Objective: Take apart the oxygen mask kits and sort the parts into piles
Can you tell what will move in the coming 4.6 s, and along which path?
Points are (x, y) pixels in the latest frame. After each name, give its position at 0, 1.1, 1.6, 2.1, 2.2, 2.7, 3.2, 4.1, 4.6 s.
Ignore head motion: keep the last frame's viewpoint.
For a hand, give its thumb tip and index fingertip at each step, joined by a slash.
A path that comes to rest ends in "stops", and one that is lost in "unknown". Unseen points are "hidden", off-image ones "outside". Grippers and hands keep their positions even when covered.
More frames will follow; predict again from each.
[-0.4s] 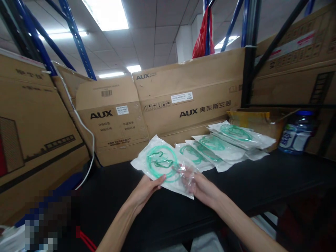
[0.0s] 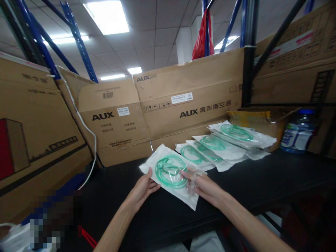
white and clear plastic pouch: (172, 175) (160, 163) (162, 160) stops
coiled green oxygen tubing: (171, 172) (213, 191) (214, 191) (208, 193) (204, 193) (186, 195) (184, 199) (179, 201) (176, 200)
clear green oxygen mask: (171, 172) (200, 181) (201, 181) (195, 184) (191, 183) (176, 187) (174, 185) (167, 193) (148, 194)
green elastic strap: (163, 165) (188, 184) (191, 182) (183, 185) (180, 185) (170, 192) (167, 193) (160, 195) (144, 201)
left hand: (155, 167)/(160, 172) (170, 164)/(162, 158) (179, 156)/(176, 151) (188, 151)/(185, 148) (187, 150)/(184, 147) (176, 172)/(176, 170) (183, 190)/(178, 177) (174, 195)/(171, 197) (156, 190)/(156, 188)
right hand: (180, 172)/(183, 176) (222, 184)/(229, 197) (223, 181)/(230, 196) (216, 182)/(222, 197) (213, 181)/(219, 196) (193, 185)/(193, 188) (185, 190)/(181, 191) (181, 193)/(176, 200) (180, 187)/(176, 187)

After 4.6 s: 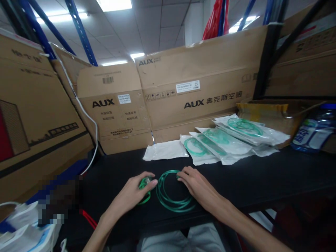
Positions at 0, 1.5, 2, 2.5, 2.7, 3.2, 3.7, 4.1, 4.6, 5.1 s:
coiled green oxygen tubing: (176, 190) (175, 192) (173, 171) (127, 142) (119, 151) (129, 158) (130, 157) (126, 160) stops
clear green oxygen mask: (148, 183) (148, 188) (148, 188) (148, 188) (148, 188) (148, 188) (148, 188) (149, 187) (158, 181) (166, 178)
green elastic strap: (143, 190) (136, 186) (136, 186) (136, 186) (136, 186) (136, 186) (136, 186) (137, 191) (151, 185) (154, 177)
small metal nose clip: hidden hidden hidden hidden hidden hidden hidden hidden (153, 182) (161, 176)
left hand: (156, 180)/(156, 178) (174, 176)/(176, 173) (169, 156)/(171, 154) (119, 139)/(118, 139) (113, 146)/(112, 147) (130, 155)/(128, 154) (139, 156)/(137, 154) (140, 179)/(143, 178) (152, 173)/(156, 176) (149, 169)/(153, 166)
right hand: (180, 179)/(177, 179) (183, 173)/(182, 170) (185, 164)/(184, 158) (183, 165)/(182, 158) (182, 166)/(181, 159) (182, 167)/(179, 162) (182, 168)/(178, 165) (157, 199)/(152, 185) (163, 184)/(157, 172) (166, 178)/(163, 178)

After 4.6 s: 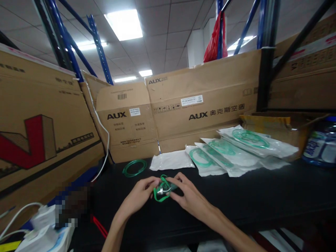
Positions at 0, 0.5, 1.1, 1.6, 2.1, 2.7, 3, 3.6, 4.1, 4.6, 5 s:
clear green oxygen mask: (165, 189) (173, 187) (177, 180) (178, 181) (181, 179) (174, 187) (176, 184) (182, 179) (180, 181) (177, 185) (175, 184)
green elastic strap: (160, 192) (163, 184) (161, 189) (171, 186) (154, 184) (159, 192) (159, 193) (144, 192) (138, 201) (121, 201) (121, 201)
small metal nose clip: (161, 191) (169, 184) (175, 174) (175, 177) (178, 173) (172, 182) (174, 180) (179, 174) (175, 179) (171, 184) (169, 182)
left hand: (160, 181)/(163, 185) (157, 177)/(161, 174) (153, 181)/(154, 182) (175, 188)/(177, 195) (146, 184)/(147, 189) (168, 187)/(167, 192) (163, 186)/(162, 192) (142, 190)/(141, 193) (146, 200)/(144, 187) (147, 183)/(146, 180) (168, 179)/(172, 183)
right hand: (170, 194)/(164, 181) (173, 187)/(170, 187) (178, 176)/(176, 182) (173, 183)/(174, 184) (176, 180)/(177, 182) (171, 191)/(171, 188) (172, 187)/(173, 184) (177, 180)/(178, 178) (175, 185)/(175, 181) (174, 191)/(173, 185) (173, 191)/(170, 179)

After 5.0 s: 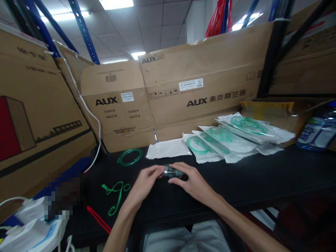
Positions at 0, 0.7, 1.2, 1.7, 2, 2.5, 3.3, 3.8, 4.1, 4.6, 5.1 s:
clear green oxygen mask: (172, 172) (173, 169) (175, 171) (177, 168) (177, 167) (177, 171) (175, 175) (175, 173) (175, 172) (161, 172) (150, 167)
small metal nose clip: (166, 171) (166, 170) (170, 172) (172, 167) (172, 165) (172, 167) (168, 173) (166, 171) (161, 167) (155, 178) (149, 189)
left hand: (165, 168)/(168, 171) (164, 167)/(171, 167) (173, 170)/(176, 172) (170, 165)/(169, 168) (173, 168)/(175, 173) (173, 167)/(174, 173) (169, 178)/(172, 167) (168, 175)/(171, 167) (163, 171)/(165, 163) (152, 195)/(154, 193) (144, 189)/(147, 189)
right hand: (170, 179)/(167, 168) (168, 169)/(166, 164) (171, 171)/(170, 170) (174, 166)/(171, 165) (174, 165)/(170, 163) (175, 166)/(170, 166) (172, 172)/(169, 175) (171, 174)/(168, 172) (173, 173)/(171, 173) (162, 176)/(158, 170) (150, 168)/(147, 162)

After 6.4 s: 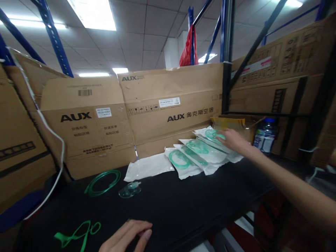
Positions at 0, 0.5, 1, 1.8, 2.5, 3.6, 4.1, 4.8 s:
white and clear plastic pouch: (215, 138) (217, 137) (218, 137) (158, 154) (152, 153) (145, 164) (146, 165) (148, 165)
coiled green oxygen tubing: (214, 136) (214, 135) (214, 133) (156, 154) (150, 151) (197, 143) (184, 151) (170, 195)
clear oxygen mask with green strap: hidden hidden hidden (159, 150) (152, 150) (197, 133) (185, 145) (166, 183)

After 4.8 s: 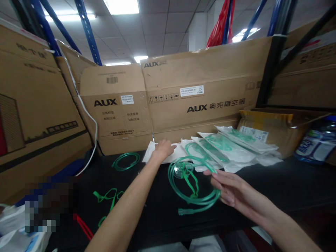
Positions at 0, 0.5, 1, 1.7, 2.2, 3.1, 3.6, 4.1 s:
coiled green oxygen tubing: (194, 184) (192, 200) (190, 201) (188, 201) (187, 200) (202, 185) (192, 164) (187, 163)
clear oxygen mask with green strap: (184, 172) (180, 184) (178, 184) (183, 186) (183, 191) (165, 195) stops
left hand: (177, 147)/(173, 144) (141, 174)/(143, 169) (149, 171)/(152, 163) (188, 173)/(187, 179) (183, 186)/(183, 192) (170, 179)/(172, 183) (186, 151)/(187, 146) (179, 143)/(181, 142)
right hand: (213, 175)/(208, 176) (204, 181)/(201, 178) (207, 216)/(202, 209) (193, 183)/(191, 186) (199, 187)/(189, 188) (207, 165)/(203, 163) (193, 147)/(191, 143) (188, 147)/(189, 151)

